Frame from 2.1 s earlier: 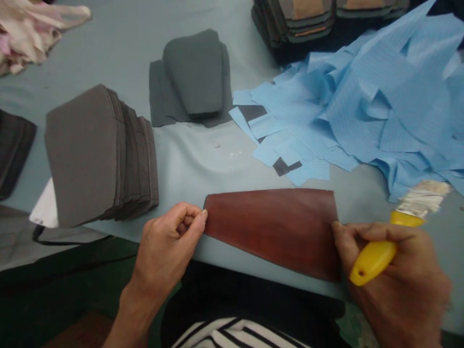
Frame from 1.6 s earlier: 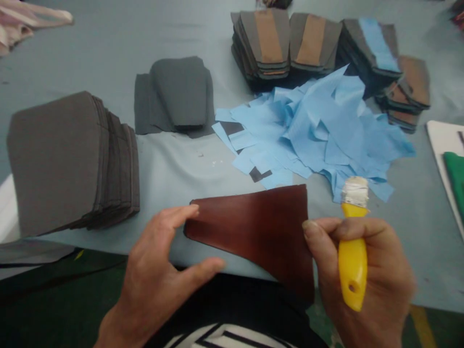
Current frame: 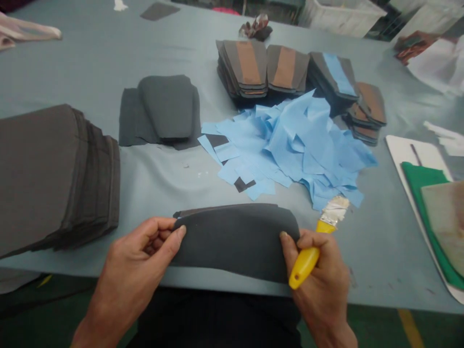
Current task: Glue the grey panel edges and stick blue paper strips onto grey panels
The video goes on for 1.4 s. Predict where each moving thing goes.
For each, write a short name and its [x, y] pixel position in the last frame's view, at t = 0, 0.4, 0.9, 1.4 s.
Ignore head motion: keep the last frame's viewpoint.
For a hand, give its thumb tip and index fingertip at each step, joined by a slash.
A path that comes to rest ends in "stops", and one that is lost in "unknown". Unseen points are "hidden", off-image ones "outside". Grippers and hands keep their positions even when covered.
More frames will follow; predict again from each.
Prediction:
left hand: [186, 230]/[180, 233] [185, 225]/[176, 231] [182, 221]/[172, 232] [178, 225]/[172, 235]

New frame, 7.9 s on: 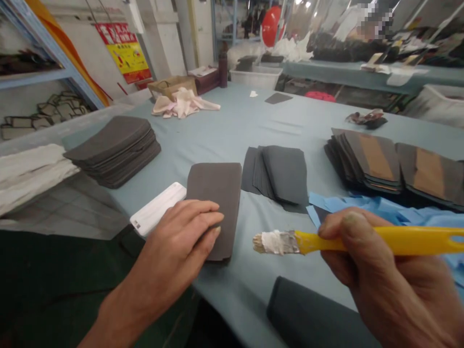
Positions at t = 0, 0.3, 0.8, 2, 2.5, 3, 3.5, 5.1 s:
yellow-handled glue brush: [348, 241] [291, 227] [274, 240] [266, 180] [264, 148] [265, 153] [263, 154] hidden
right hand: [335, 205]/[321, 242] [278, 203]/[275, 234] [251, 224]/[252, 244] [248, 168]/[252, 191] [250, 136]/[252, 155] [253, 141]/[252, 164] [248, 142]/[249, 166] unknown

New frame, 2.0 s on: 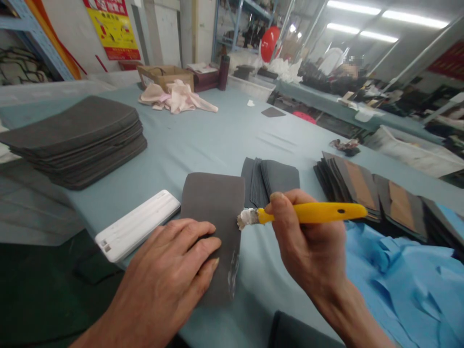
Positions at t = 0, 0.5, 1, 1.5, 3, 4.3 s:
yellow-handled glue brush: [294, 214] [284, 171] [286, 178] [287, 180] hidden [355, 302]
left hand: [208, 254]/[222, 248] [208, 253]/[225, 240] [208, 253]/[225, 240] [210, 252]/[225, 240] [212, 252]/[224, 239] [227, 292]/[238, 288]
right hand: [273, 197]/[271, 223] [270, 155]/[267, 176] [273, 162]/[267, 187] [269, 163]/[266, 189] unknown

